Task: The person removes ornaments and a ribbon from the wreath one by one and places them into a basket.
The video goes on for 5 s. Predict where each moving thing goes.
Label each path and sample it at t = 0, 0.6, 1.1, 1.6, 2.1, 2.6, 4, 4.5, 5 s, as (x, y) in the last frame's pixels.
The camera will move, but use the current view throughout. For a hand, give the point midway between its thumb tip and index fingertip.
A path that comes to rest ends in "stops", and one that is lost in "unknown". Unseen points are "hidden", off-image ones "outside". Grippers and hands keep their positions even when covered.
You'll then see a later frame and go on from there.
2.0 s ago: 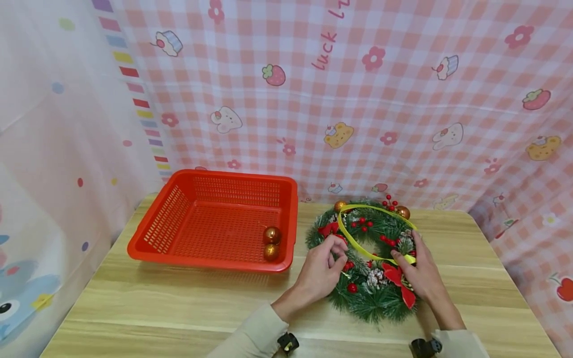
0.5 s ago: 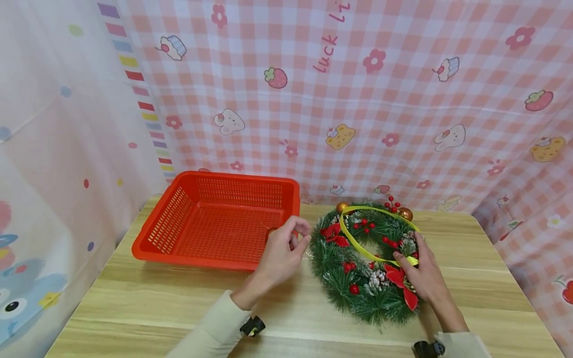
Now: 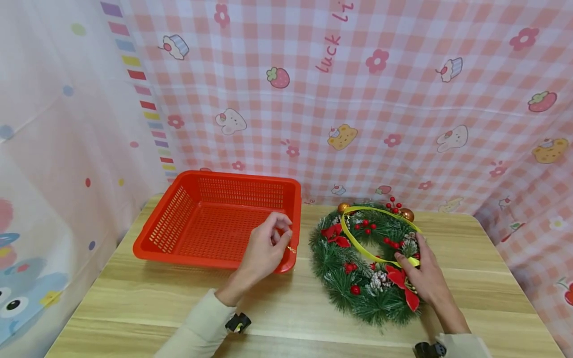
glittery gold ball ornament: (343, 209) (343, 209) (343, 209) (343, 209) (343, 209) (338, 213) (333, 217) (329, 226) (326, 241)
shiny copper ball ornament: (406, 215) (406, 215) (406, 215) (406, 215) (406, 215) (397, 211) (388, 208) (378, 206) (366, 204)
left hand: (290, 227) (274, 224) (267, 221) (266, 222) (285, 224) (297, 229) stops

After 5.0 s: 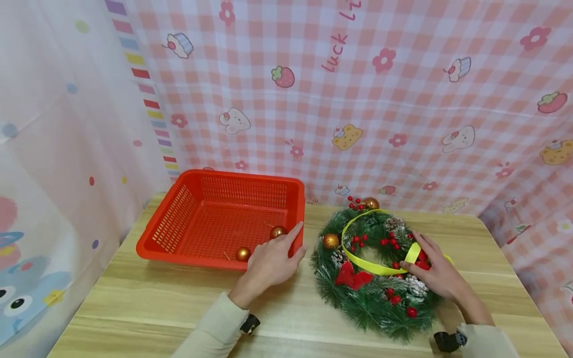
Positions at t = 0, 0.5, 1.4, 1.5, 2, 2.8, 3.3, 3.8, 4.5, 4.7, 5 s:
glittery gold ball ornament: (330, 242) (330, 242) (331, 257) (332, 261) (335, 273) stops
shiny copper ball ornament: (371, 205) (370, 204) (344, 209) (341, 210) (332, 217) stops
left hand: (303, 231) (303, 231) (303, 231) (303, 231) (302, 231) (342, 261) (340, 266) stops
right hand: (400, 241) (413, 246) (401, 242) (401, 242) stops

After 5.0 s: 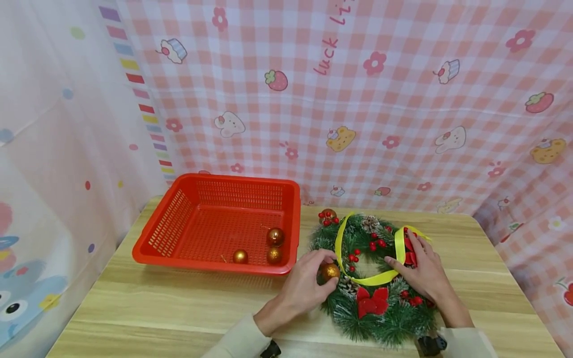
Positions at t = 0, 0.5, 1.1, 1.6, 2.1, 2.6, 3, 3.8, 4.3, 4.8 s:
glittery gold ball ornament: (330, 271) (330, 265) (322, 257) (301, 243) (276, 235) (265, 231) (260, 233) (252, 249) (247, 260) (247, 260)
left hand: (334, 265) (332, 259) (323, 249) (302, 236) (277, 227) (267, 226) (263, 226) (284, 235) (301, 236) (301, 235)

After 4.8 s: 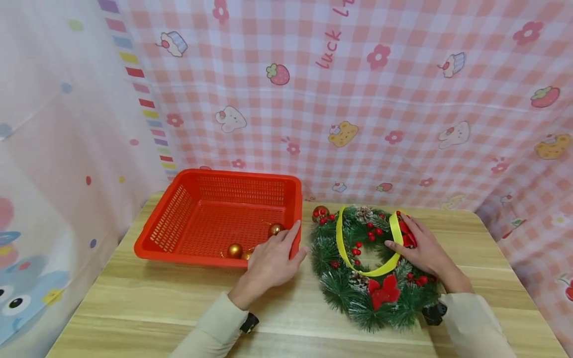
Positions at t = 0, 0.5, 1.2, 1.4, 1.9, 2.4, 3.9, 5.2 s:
shiny copper ball ornament: (321, 214) (320, 213) (318, 214) (313, 218) (307, 232) (307, 233) (307, 255) (311, 269)
right hand: (390, 224) (402, 245) (402, 242) (401, 237) (398, 228) (409, 232) (393, 238) (392, 234)

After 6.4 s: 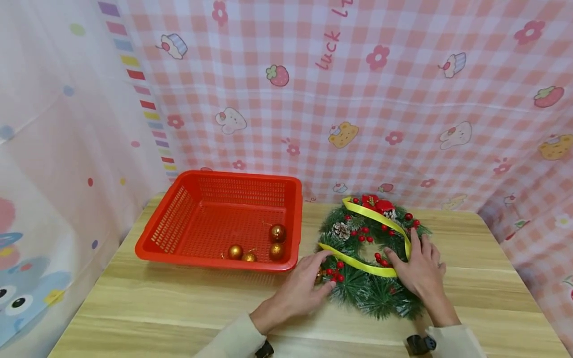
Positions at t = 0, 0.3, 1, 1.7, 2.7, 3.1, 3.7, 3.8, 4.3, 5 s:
shiny copper ball ornament: (317, 275) (318, 276) (315, 276) (320, 292) (340, 303) (346, 302) (337, 300) stops
left hand: (330, 262) (329, 267) (321, 265) (327, 276) (343, 294) (349, 292) (340, 288) (339, 290) (344, 293) (342, 287)

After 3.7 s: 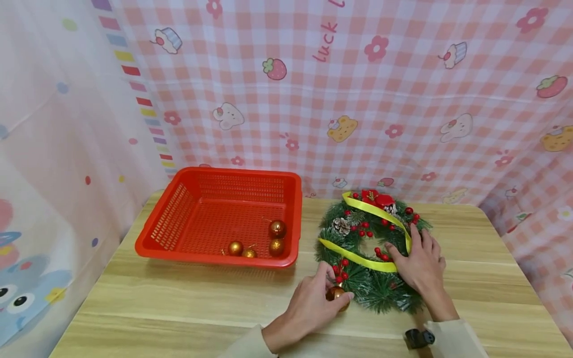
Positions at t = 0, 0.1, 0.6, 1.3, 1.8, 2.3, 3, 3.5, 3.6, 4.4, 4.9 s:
shiny copper ball ornament: (337, 295) (334, 294) (338, 296) (335, 297) (331, 297) (342, 299) (357, 300) (356, 300) (355, 301) (341, 288) (330, 281)
left hand: (340, 284) (339, 285) (344, 289) (342, 282) (336, 286) (342, 296) (353, 282) (355, 281) (353, 279) (336, 266) (332, 268)

